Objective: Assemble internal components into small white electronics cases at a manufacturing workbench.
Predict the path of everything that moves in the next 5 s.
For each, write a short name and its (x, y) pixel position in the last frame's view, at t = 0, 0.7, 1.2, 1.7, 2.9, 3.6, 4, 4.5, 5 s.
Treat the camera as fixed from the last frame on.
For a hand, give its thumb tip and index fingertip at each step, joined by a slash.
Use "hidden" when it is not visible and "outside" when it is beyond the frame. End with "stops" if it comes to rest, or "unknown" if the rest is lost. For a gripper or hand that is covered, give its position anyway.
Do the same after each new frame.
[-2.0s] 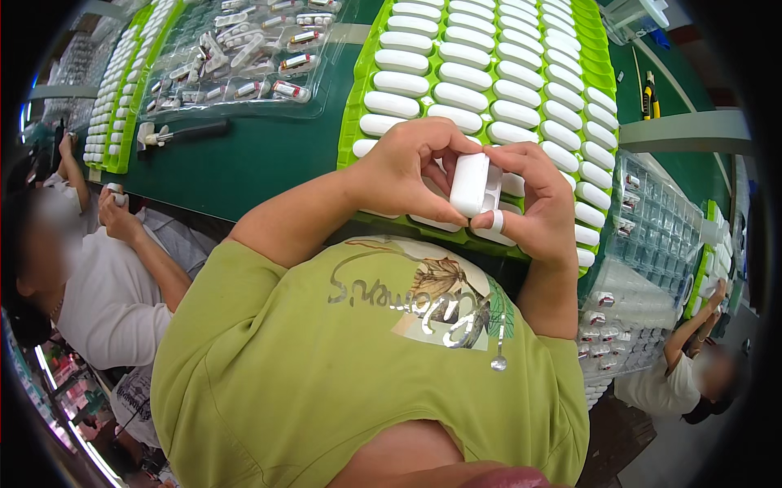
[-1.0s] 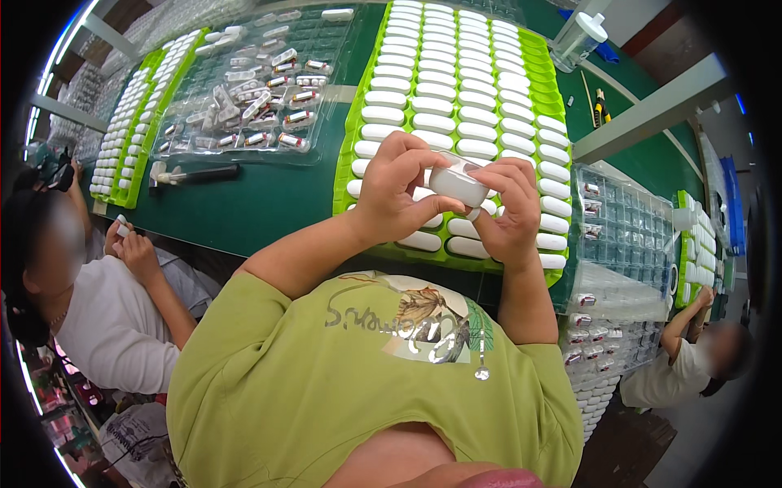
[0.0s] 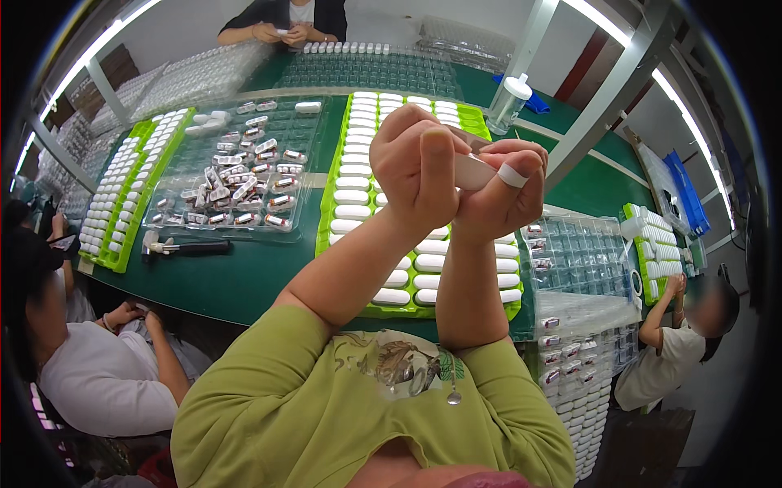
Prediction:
white earbud charging case: (472, 166) (471, 170) (419, 219) (441, 233) hidden hidden (490, 173) stops
white earbud charging case: hidden hidden hidden (296, 118) hidden hidden (306, 116) (364, 141) (420, 291)
left hand: (450, 130)/(461, 151) (434, 153)/(419, 142) (412, 225)/(405, 185) (427, 237)/(417, 195) (226, 239)/(281, 232) (204, 237)/(257, 248) (299, 107)/(295, 103) (367, 151)/(359, 143) (428, 311)/(440, 287)
right hand: (528, 152)/(491, 163) (502, 144)/(480, 167) (436, 209)/(424, 202) (441, 226)/(438, 218) (517, 180)/(509, 171) (504, 213)/(498, 203) (483, 246)/(480, 238) (456, 259)/(455, 242) (455, 279)/(453, 250)

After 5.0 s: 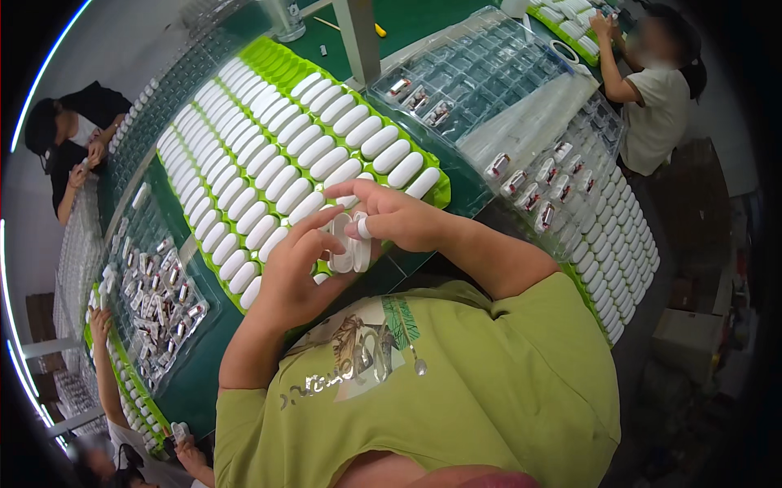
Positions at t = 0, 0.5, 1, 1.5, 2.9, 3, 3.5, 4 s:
white earbud charging case: (349, 243) (342, 227) (327, 214) (328, 210) (343, 216) stops
white insert with battery: (437, 113) (437, 113) (443, 114) (367, 142) (313, 212) stops
left hand: (352, 277)/(336, 251) (350, 257)/(330, 202) (339, 245)/(304, 187) (313, 244)/(295, 182) (341, 242)/(310, 191) (342, 242)/(310, 192) (340, 242)/(311, 193) (335, 245)/(307, 196)
right hand: (347, 226)/(329, 193) (453, 108)/(446, 102) (457, 109)/(453, 104) (393, 144)/(389, 137) (342, 231)/(309, 185) stops

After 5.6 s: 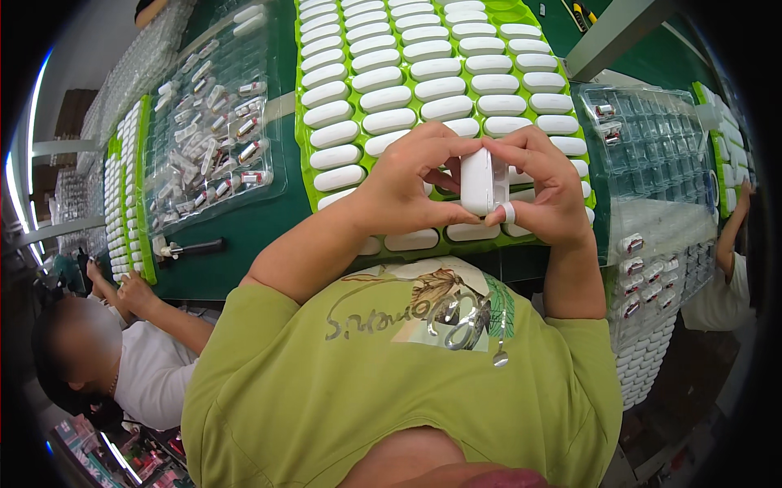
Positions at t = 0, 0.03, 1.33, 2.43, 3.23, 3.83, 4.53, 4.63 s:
white earbud charging case: (479, 183) (479, 183) (487, 117) (488, 34) (447, 107) (453, 132) (435, 121) (436, 123)
white insert with battery: (491, 182) (491, 182) hidden hidden (441, 102) (452, 136) (455, 143) (455, 144)
left hand: (473, 218)/(484, 150) (472, 218)/(483, 151) (477, 70)/(450, 90) outside/(448, 27) (438, 127)/(431, 66) (441, 152)/(438, 86) (431, 148)/(427, 92) (432, 149)/(425, 93)
right hand: (487, 218)/(484, 146) (488, 217)/(484, 146) (506, 131)/(509, 98) outside/(523, 33) (513, 66)/(466, 71) (467, 113)/(464, 110) (453, 144)/(454, 96) (457, 145)/(458, 94)

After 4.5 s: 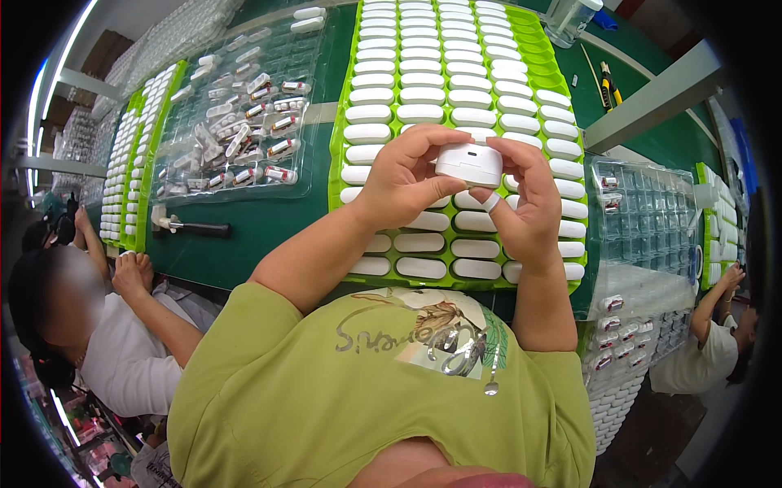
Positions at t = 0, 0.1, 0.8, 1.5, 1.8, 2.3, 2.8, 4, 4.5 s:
white earbud charging case: (469, 165) (470, 167) (483, 189) (533, 150) (567, 83) (547, 86) stops
white earbud charging case: (307, 24) (307, 24) (307, 24) (307, 24) (307, 24) (307, 24) hidden (388, 156) (436, 183)
left hand: (459, 187)/(467, 138) (460, 189)/(466, 138) (470, 211)/(473, 187) (462, 175)/(463, 163) (467, 177)/(467, 173) (471, 173)/(470, 170) (326, 29)/(321, 26) (366, 127)/(408, 128) (418, 202)/(442, 151)
right hand: (479, 189)/(491, 147) (481, 190)/(494, 146) (511, 158)/(490, 178) (536, 160)/(543, 141) (574, 89)/(576, 78) (554, 97)/(548, 83) (528, 222)/(527, 220) (647, 293)/(648, 295) (638, 356)/(644, 359)

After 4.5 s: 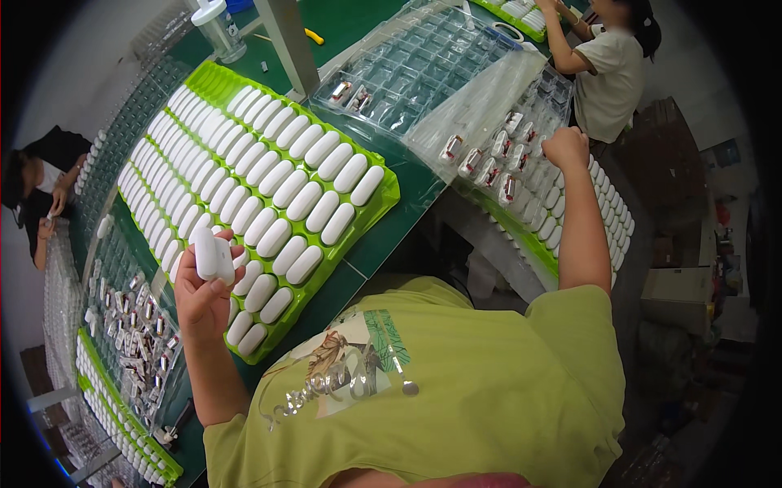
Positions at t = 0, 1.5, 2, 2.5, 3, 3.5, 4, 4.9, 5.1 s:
white earbud charging case: (214, 257) (182, 266) (219, 256) (229, 246) (231, 243) (234, 243) (235, 246) (225, 235) (220, 229)
white insert with battery: hidden (246, 202) (253, 206) (258, 180) (250, 226) (258, 226) (258, 231) hidden hidden
left hand: (217, 279)/(209, 232) (193, 292)/(211, 207) (245, 287)/(239, 216) (263, 270)/(235, 214) (274, 254)/(237, 219) (274, 260)/(237, 213) (274, 262)/(239, 216) (264, 245)/(228, 212) (249, 239)/(220, 220)
right hand: (551, 143)/(559, 138) (249, 197)/(246, 201) (257, 226)/(244, 195) (265, 206)/(252, 155) (275, 238)/(236, 202) (276, 242)/(237, 208) (277, 251)/(236, 213) (266, 234)/(236, 215) (253, 226)/(241, 201)

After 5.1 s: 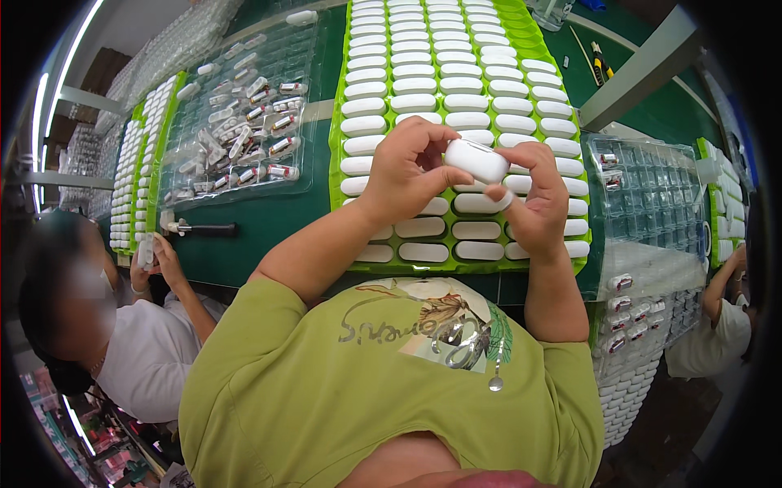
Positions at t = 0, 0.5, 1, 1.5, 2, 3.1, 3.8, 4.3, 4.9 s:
white earbud charging case: (475, 160) (538, 114) (547, 104) (533, 88) (489, 107) (480, 169) (477, 140) (469, 169) (471, 192)
white insert with battery: hidden hidden hidden hidden (488, 116) hidden (475, 141) (465, 168) (471, 191)
left hand: (465, 183)/(456, 140) (519, 69)/(508, 82) (518, 51)/(514, 92) (484, 16)/(499, 72) (483, 137)/(466, 73) (456, 168)/(472, 122) (472, 176)/(449, 114) (464, 197)/(474, 134) (457, 211)/(474, 162)
right hand: (487, 183)/(501, 156) (569, 95)/(549, 101) (617, 85)/(557, 99) (603, 70)/(548, 90) (541, 121)/(547, 117) (495, 180)/(521, 134) (494, 149)/(493, 149) (481, 171)/(482, 144) (483, 177)/(482, 162)

